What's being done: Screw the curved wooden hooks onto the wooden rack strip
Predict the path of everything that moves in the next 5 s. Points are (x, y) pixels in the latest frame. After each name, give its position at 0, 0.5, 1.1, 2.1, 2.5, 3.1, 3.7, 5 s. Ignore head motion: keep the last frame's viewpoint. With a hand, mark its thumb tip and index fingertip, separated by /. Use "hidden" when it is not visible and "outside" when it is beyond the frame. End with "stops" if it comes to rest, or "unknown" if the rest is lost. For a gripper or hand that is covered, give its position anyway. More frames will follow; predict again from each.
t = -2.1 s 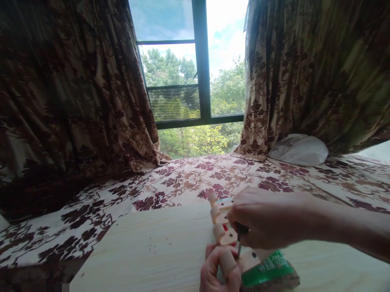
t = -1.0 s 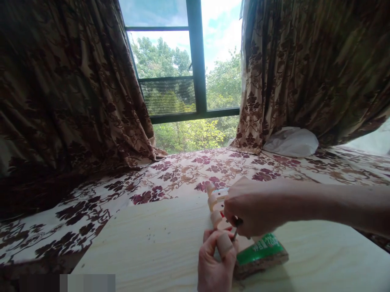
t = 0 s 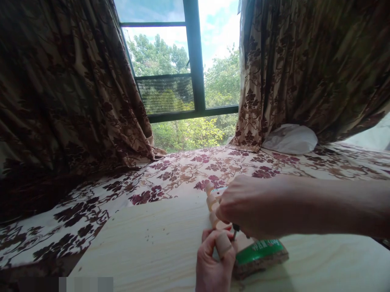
dark-handled screwdriver: (236, 228) (236, 221) (237, 223) (229, 217) (230, 214) (234, 214) (233, 218) (231, 211)
right hand: (241, 223)/(240, 225) (240, 226)/(242, 221) (243, 225)/(239, 226) (236, 228)/(233, 222) (234, 221)/(239, 221) (239, 224)/(237, 219) (236, 224)/(230, 224) (235, 222)/(236, 223)

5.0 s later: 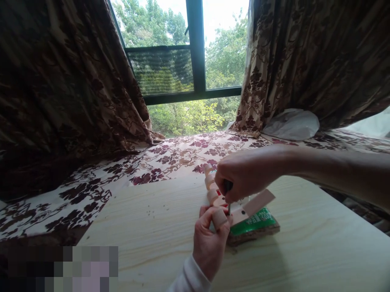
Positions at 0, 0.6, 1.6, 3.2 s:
dark-handled screwdriver: (228, 189) (231, 191) (236, 197) (227, 198)
right hand: (232, 198)/(233, 199) (237, 198)/(236, 200) (245, 202)/(239, 207) (229, 200)/(228, 202)

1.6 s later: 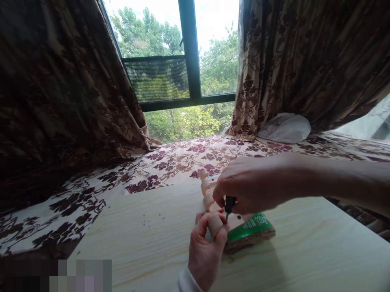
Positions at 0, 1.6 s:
dark-handled screwdriver: (230, 204) (221, 205)
right hand: (238, 208)/(233, 213) (223, 207)/(222, 209)

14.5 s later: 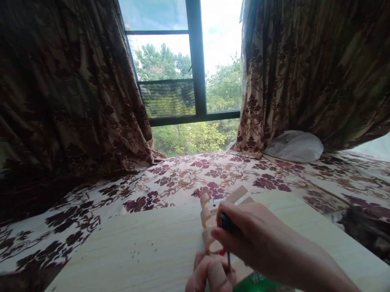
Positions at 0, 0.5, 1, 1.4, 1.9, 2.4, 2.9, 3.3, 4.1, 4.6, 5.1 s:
dark-handled screwdriver: (227, 231) (225, 233) (222, 235) (227, 236) (228, 235) (237, 241) (229, 240) (229, 253) (231, 263) (228, 255) (225, 252)
right hand: (220, 232)/(229, 237) (216, 241)/(232, 244) (215, 243)/(230, 244) (223, 246)/(239, 251) (222, 246)/(237, 250) (237, 258)/(239, 261) (235, 253)/(239, 253) (238, 253)/(246, 261) (241, 259)/(243, 264) (237, 254)/(238, 258) (234, 254)/(235, 257)

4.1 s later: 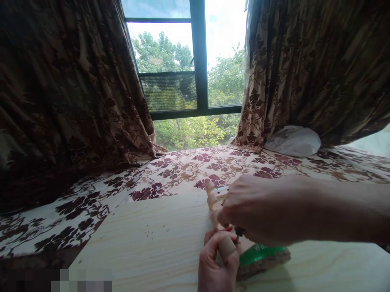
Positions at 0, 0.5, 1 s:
dark-handled screwdriver: (239, 231) (236, 226) (234, 223)
right hand: (247, 228)/(249, 231) (244, 224)/(245, 228) (242, 224)/(243, 226)

